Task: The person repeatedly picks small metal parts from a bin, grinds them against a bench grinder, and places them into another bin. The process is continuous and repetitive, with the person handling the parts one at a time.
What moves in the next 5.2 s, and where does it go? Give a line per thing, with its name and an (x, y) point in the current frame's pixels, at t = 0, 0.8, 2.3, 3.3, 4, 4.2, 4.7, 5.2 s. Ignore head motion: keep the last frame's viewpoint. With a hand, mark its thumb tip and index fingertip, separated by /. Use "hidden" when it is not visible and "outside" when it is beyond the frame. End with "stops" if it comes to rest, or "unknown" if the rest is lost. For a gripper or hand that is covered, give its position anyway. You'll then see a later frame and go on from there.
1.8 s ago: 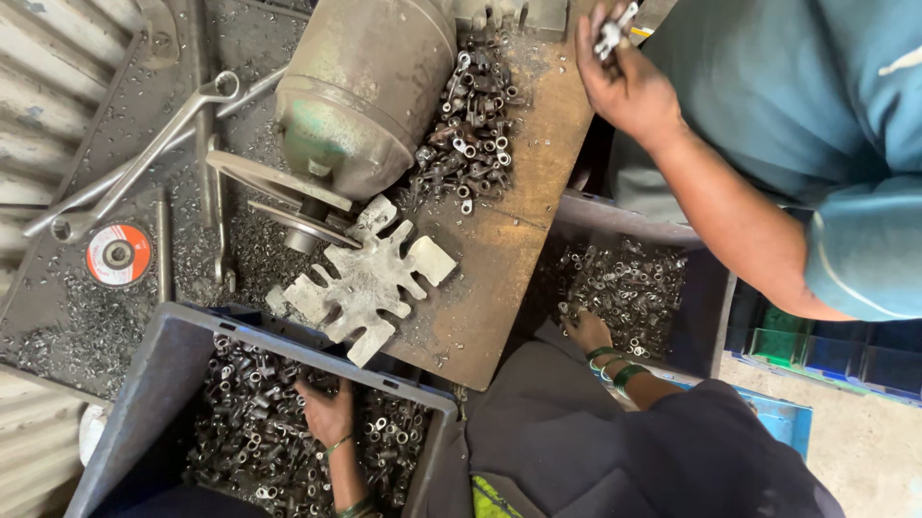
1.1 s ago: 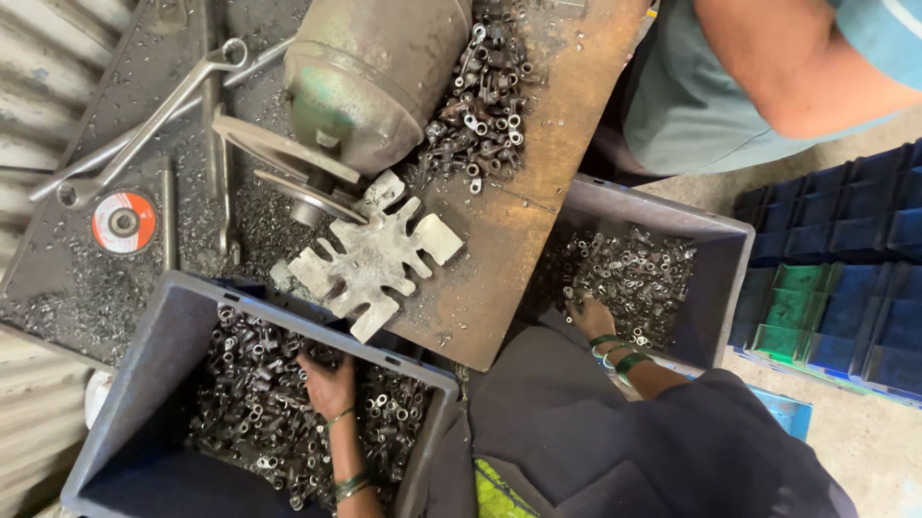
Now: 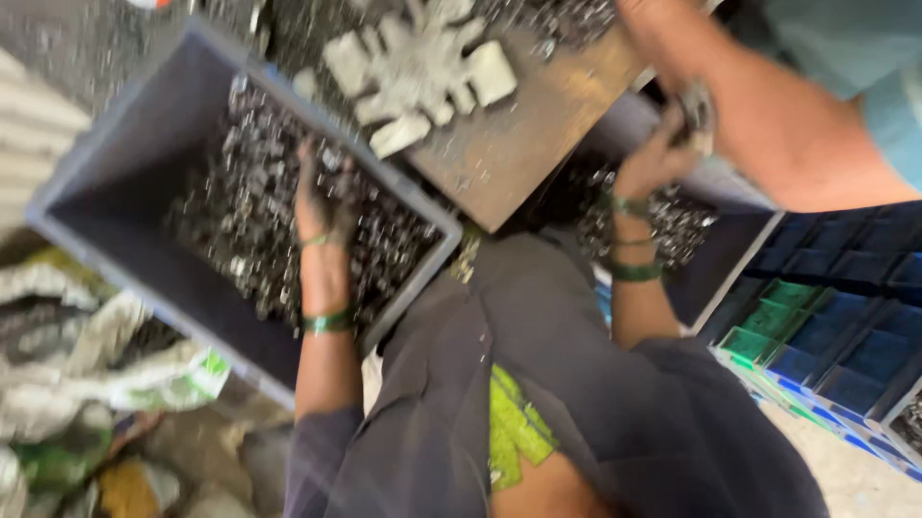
small metal rocker arm: (697, 115) (477, 22) (471, 31) (478, 17) outside outside outside outside
small metal rocker arm: hidden (374, 158) (359, 146) (355, 140) (340, 144) (331, 149) (323, 154) (318, 155)
left hand: (305, 150)/(310, 133) (346, 143)/(363, 131) (359, 146)/(361, 129) (354, 142)/(355, 123) (333, 147)/(340, 131) (325, 146)/(335, 129) (310, 155)/(322, 140) (305, 157)/(319, 142)
right hand: (677, 107)/(705, 94) (471, 37)/(483, 28) (479, 46)/(486, 40) (481, 39)/(488, 36) outside outside outside outside

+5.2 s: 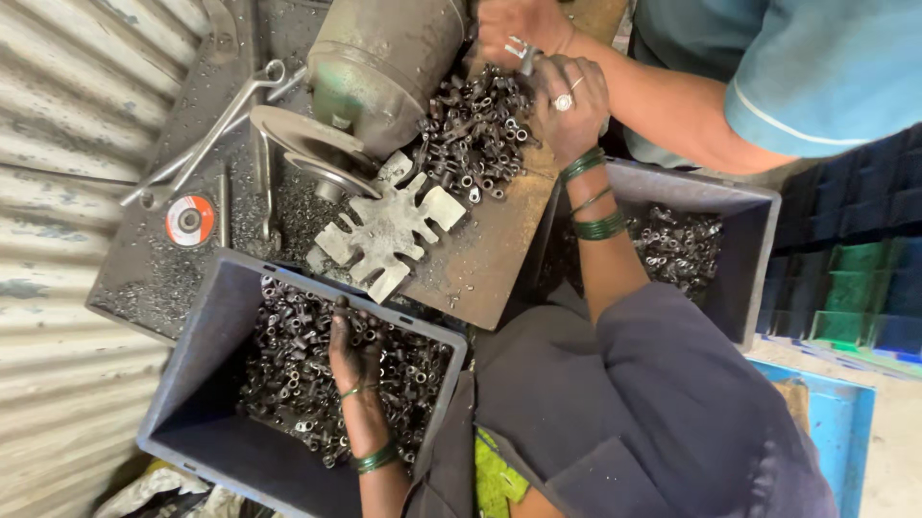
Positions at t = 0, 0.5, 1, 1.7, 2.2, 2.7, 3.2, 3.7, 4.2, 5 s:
small metal rocker arm: (524, 56) (517, 58) (544, 72) (585, 114) (616, 140) (655, 197) hidden hidden hidden hidden
small metal rocker arm: (344, 308) (345, 308) (344, 307) (343, 306) (345, 306) (349, 315) (423, 317) (440, 252) (425, 174) (410, 169)
left hand: (334, 315)/(343, 296) (335, 318)/(344, 298) (335, 314)/(343, 297) (335, 314)/(342, 296) (337, 312)/(343, 295) (354, 307)/(355, 306) (423, 322)/(416, 310) (384, 306)/(377, 295) (339, 301)/(338, 289) (349, 302)/(352, 286)
right hand: (544, 81)/(541, 58) (538, 87)/(526, 51) (561, 97)/(551, 62) (598, 138)/(592, 103) (608, 152)/(622, 137) (655, 210)/(669, 205) (435, 343)/(412, 303) (445, 259)/(429, 244) (429, 186)/(438, 174) (419, 172)/(424, 163)

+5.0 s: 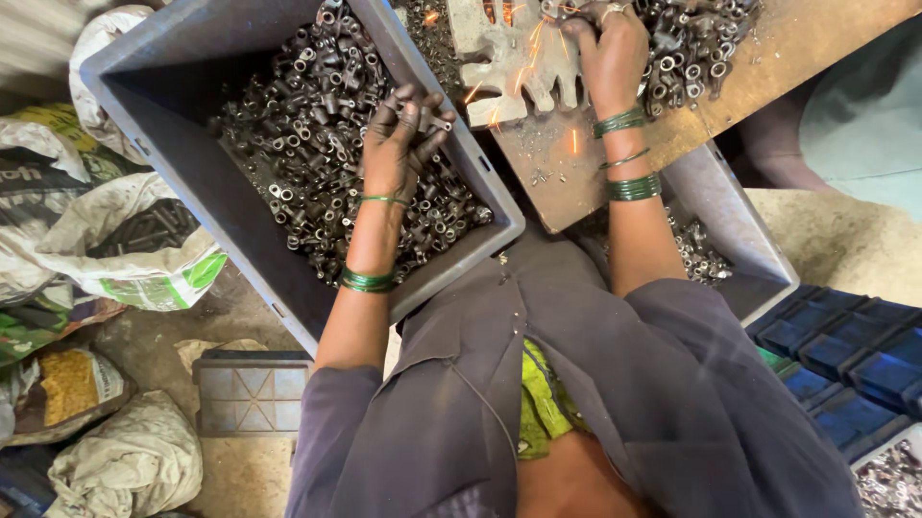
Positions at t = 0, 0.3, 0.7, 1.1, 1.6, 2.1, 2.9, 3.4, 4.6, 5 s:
small metal rocker arm: (565, 10) (565, 14) (578, 30) (557, 18) (561, 26) (666, 138) hidden hidden hidden hidden
small metal rocker arm: (429, 117) (431, 118) (434, 117) (431, 116) (430, 117) (442, 136) (568, 36) (576, 28) (600, 33) (620, 62)
small metal rocker arm: hidden hidden hidden hidden hidden hidden hidden hidden (396, 114) (361, 89)
left hand: (407, 104)/(414, 88) (410, 104)/(416, 88) (412, 101)/(417, 85) (409, 101)/(415, 84) (408, 105)/(414, 90) (423, 114)/(432, 117) (414, 120)/(400, 96) (425, 165)/(406, 110) (419, 118)/(406, 100) (388, 89)/(367, 69)
right hand: (570, 22)/(583, 16) (567, 21)/(585, 18) (558, 33)/(578, 32) (563, 30)/(576, 24) (556, 38)/(571, 41) (659, 136)/(678, 119) (567, 52)/(581, 39) (582, 26)/(593, 24) (580, 27)/(595, 28) (617, 75)/(630, 80)

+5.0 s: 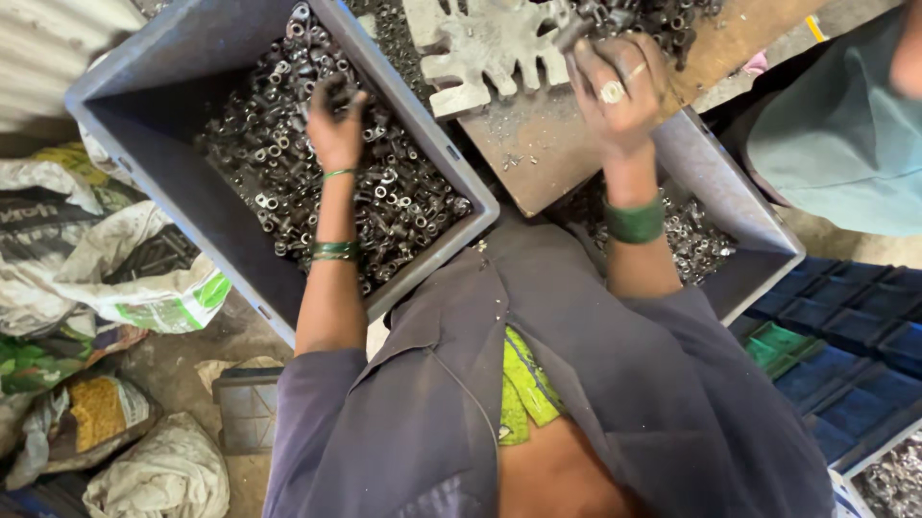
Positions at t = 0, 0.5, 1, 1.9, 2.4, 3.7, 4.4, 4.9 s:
small metal rocker arm: (339, 95) (467, 153) (533, 9) (536, 1) (545, 3) hidden hidden hidden
small metal rocker arm: hidden hidden hidden hidden hidden (455, 129) (544, 21) hidden
left hand: (365, 93)/(342, 76) (460, 138)/(456, 131) (395, 147)/(350, 108) (404, 144)/(387, 112) (398, 130)/(364, 100) (452, 134)/(439, 124) (374, 132)/(320, 92) (337, 139)/(336, 101)
right hand: (575, 47)/(584, 48) (468, 173)/(473, 138) (535, 29)/(550, 22) (533, 13)/(549, 12) (548, 19)/(553, 16) (548, 155)/(551, 119) (542, 29)/(548, 13) unknown

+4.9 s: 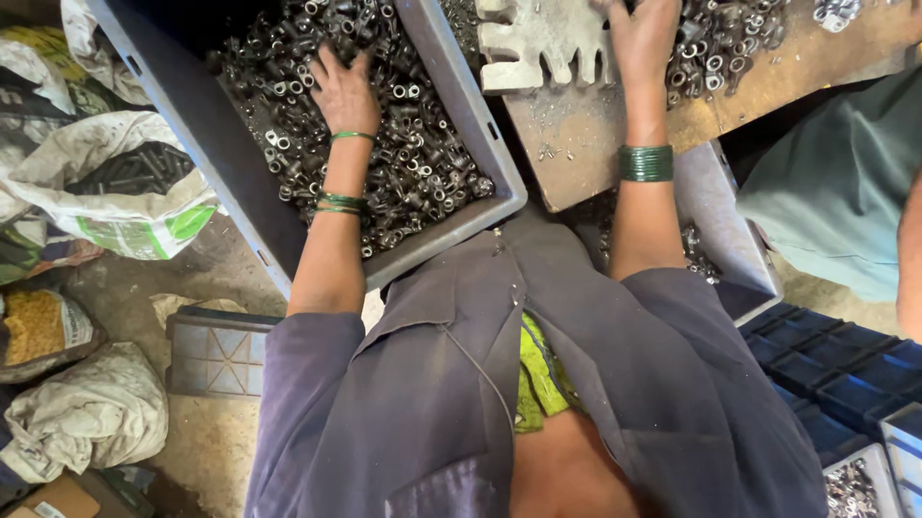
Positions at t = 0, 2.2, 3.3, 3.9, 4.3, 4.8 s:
small metal rocker arm: hidden (522, 142) (541, 88) (597, 12) (596, 3) outside
left hand: (356, 91)/(363, 51) (398, 63)/(375, 44) (398, 141)/(355, 75) (416, 126)/(420, 98) (402, 109)/(407, 92) (390, 54)/(392, 32)

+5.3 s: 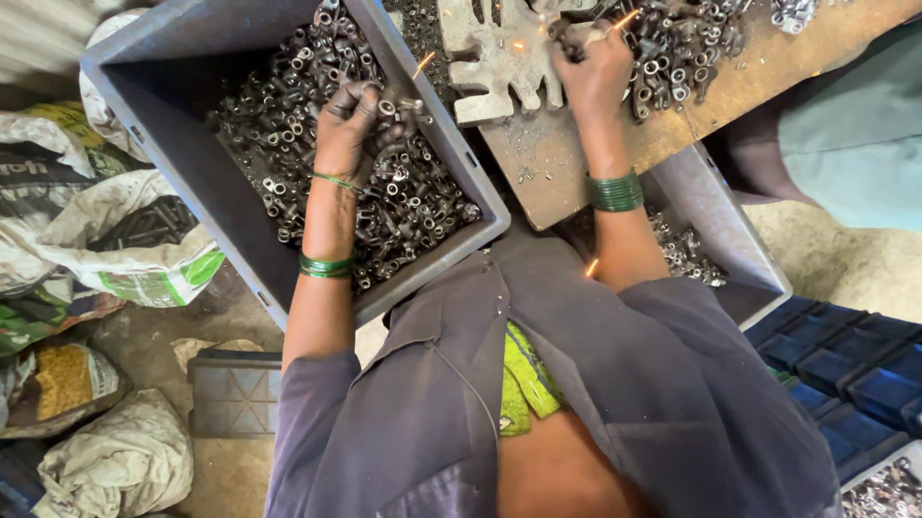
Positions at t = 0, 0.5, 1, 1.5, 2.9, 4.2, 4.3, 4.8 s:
small metal rocker arm: (572, 35) (544, 12) (559, 16) (603, 42) hidden hidden hidden hidden
small metal rocker arm: (396, 108) (400, 102) (405, 99) (421, 117) (563, 12) (591, 58) (647, 124) hidden
small metal rocker arm: hidden hidden hidden hidden hidden (378, 118) (399, 127) (506, 128)
left hand: (369, 90)/(378, 91) (370, 88)/(380, 91) (376, 86)/(387, 88) (399, 101)/(414, 105) (399, 164)/(383, 146) (388, 119)/(386, 115) (394, 123)/(397, 117) (441, 143)/(431, 128)
right hand: (556, 40)/(572, 37) (551, 26)/(559, 19) (561, 26)/(573, 19) (607, 72)/(620, 65) (562, 26)/(575, 18) (597, 85)/(616, 77) (632, 130)/(661, 120) (515, 138)/(517, 114)

